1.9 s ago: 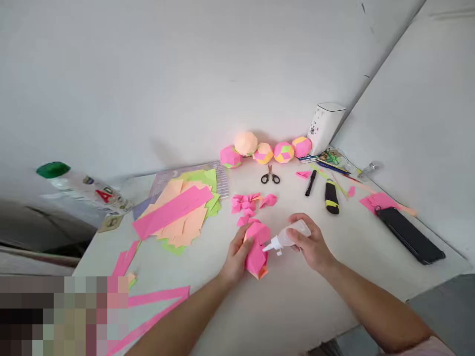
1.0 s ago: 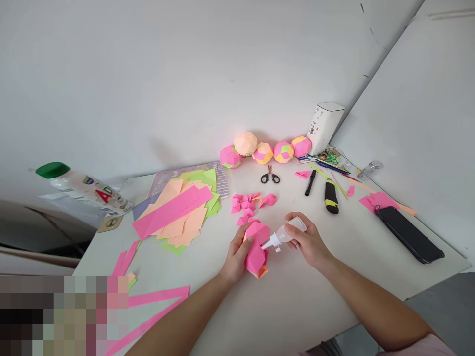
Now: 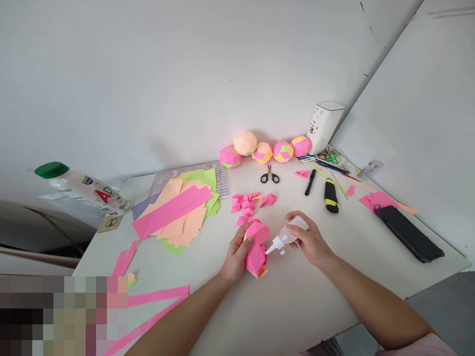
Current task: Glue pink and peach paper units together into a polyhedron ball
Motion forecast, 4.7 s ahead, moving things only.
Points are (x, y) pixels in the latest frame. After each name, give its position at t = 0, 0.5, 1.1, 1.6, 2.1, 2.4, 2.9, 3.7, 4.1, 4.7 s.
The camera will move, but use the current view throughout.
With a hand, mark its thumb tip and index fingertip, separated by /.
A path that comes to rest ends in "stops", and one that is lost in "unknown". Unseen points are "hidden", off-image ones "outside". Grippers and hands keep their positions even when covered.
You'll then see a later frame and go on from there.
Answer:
partly built pink and peach paper ball: (257, 249) (257, 250) (259, 257) (267, 269) stops
small white glue bottle: (290, 232) (290, 232) (297, 228) (302, 225) (299, 229) (301, 229) (298, 233) (300, 230) (301, 229) (299, 220)
left hand: (253, 235)/(258, 224) (253, 235)/(259, 224) (258, 242)/(267, 230) (271, 263)/(281, 240) stops
right hand: (286, 225)/(287, 221) (287, 224)/(287, 221) (294, 218)/(294, 218) (294, 220)/(300, 218) (290, 227)/(297, 223) (291, 228)/(297, 223) (289, 233)/(296, 227) (289, 228)/(296, 224) (291, 227)/(297, 224) (296, 211)/(300, 215)

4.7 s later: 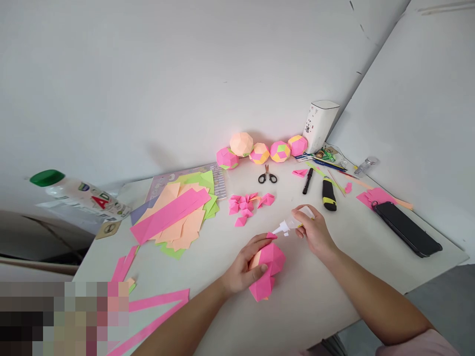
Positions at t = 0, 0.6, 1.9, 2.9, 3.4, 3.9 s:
partly built pink and peach paper ball: (265, 270) (259, 260) (255, 260) (254, 258) (253, 253) (253, 253)
small white glue bottle: (296, 219) (292, 208) stops
folded pink paper unit: hidden hidden hidden (281, 219) (266, 245) (264, 247)
left hand: (270, 265)/(278, 241) (257, 246)/(268, 232) (251, 239)/(266, 231) (250, 238)/(265, 231) (244, 228)/(259, 227) (246, 229)/(261, 230)
right hand: (293, 210)/(297, 214) (295, 207)/(299, 209) (281, 227)/(277, 223) (284, 219)/(285, 224) (270, 242)/(271, 249) (267, 246)/(269, 253)

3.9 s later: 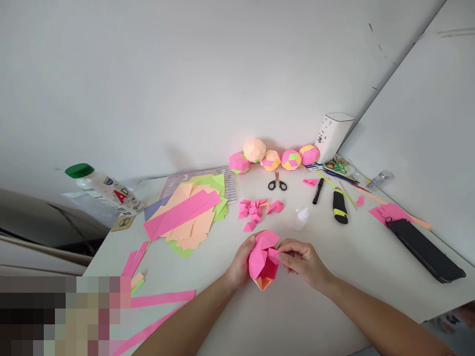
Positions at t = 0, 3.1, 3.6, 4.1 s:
folded pink paper unit: (274, 255) (277, 265) stops

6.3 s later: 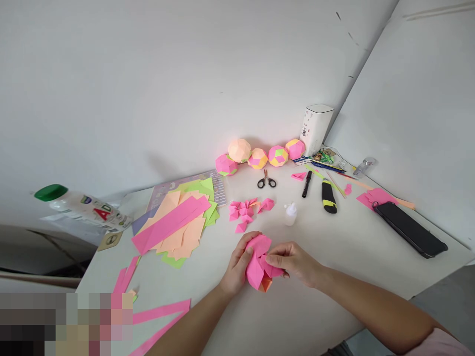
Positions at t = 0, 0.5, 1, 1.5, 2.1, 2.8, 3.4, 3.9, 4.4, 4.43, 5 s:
right hand: (266, 258)/(280, 270) (267, 254)/(280, 267) (267, 254)/(267, 265) (267, 254)/(267, 264) (266, 256)/(268, 266) (266, 256)/(264, 263) (266, 256)/(268, 262) (265, 255)/(267, 261) (266, 252)/(267, 257) stops

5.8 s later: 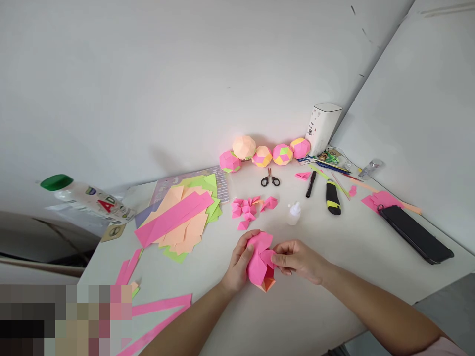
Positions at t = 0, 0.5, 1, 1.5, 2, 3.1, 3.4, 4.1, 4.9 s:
partly built pink and peach paper ball: (260, 261) (263, 266) (265, 268) (266, 268) (265, 270) (269, 249) (270, 247) (271, 251) (277, 278)
folded pink paper unit: (269, 258) (271, 260) (273, 258) (272, 258) (271, 257) (271, 256) (271, 255) (276, 250) (277, 256)
left hand: (252, 242)/(259, 233) (256, 248)/(267, 241) (270, 271)/(271, 237) (273, 275)/(272, 238) (273, 276)/(270, 235) (260, 255)/(256, 233) (261, 255)/(258, 234) (264, 265)/(267, 243) (269, 259)/(268, 270)
right hand: (271, 258)/(280, 266) (269, 258)/(284, 266) (271, 256)/(285, 263) (270, 256)/(285, 264) (270, 255)/(282, 263) (267, 254)/(278, 263) (269, 252)/(280, 264) (272, 246)/(282, 255) (272, 264)/(280, 263)

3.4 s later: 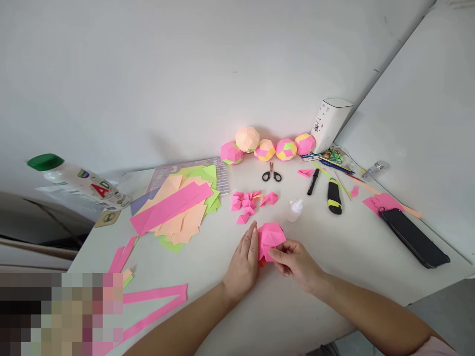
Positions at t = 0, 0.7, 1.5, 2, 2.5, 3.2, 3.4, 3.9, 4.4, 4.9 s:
partly built pink and peach paper ball: (270, 243) (270, 248) (276, 275) (276, 274) (276, 275) (278, 275) (278, 277) (274, 261) (271, 265) (271, 269)
folded pink paper unit: (270, 251) (276, 247) (276, 253) (276, 252) (276, 252) (277, 251) (276, 252) (266, 242) (265, 247) (266, 253)
left hand: (260, 250)/(259, 230) (263, 261)/(267, 239) (269, 256)/(267, 266) (267, 253)/(261, 265) (268, 255)/(261, 265) (270, 259)/(265, 265) (273, 266)/(270, 267) (264, 253)/(265, 258) (263, 246)/(259, 257) (267, 253)/(255, 264)
right hand: (268, 248)/(279, 261) (273, 243)/(282, 252) (271, 261)/(279, 260) (270, 257)/(281, 259) (269, 261)/(279, 261) (271, 257)/(281, 258) (270, 260)/(280, 260) (277, 247)/(277, 249) (272, 261)/(278, 266) (272, 265)/(279, 269)

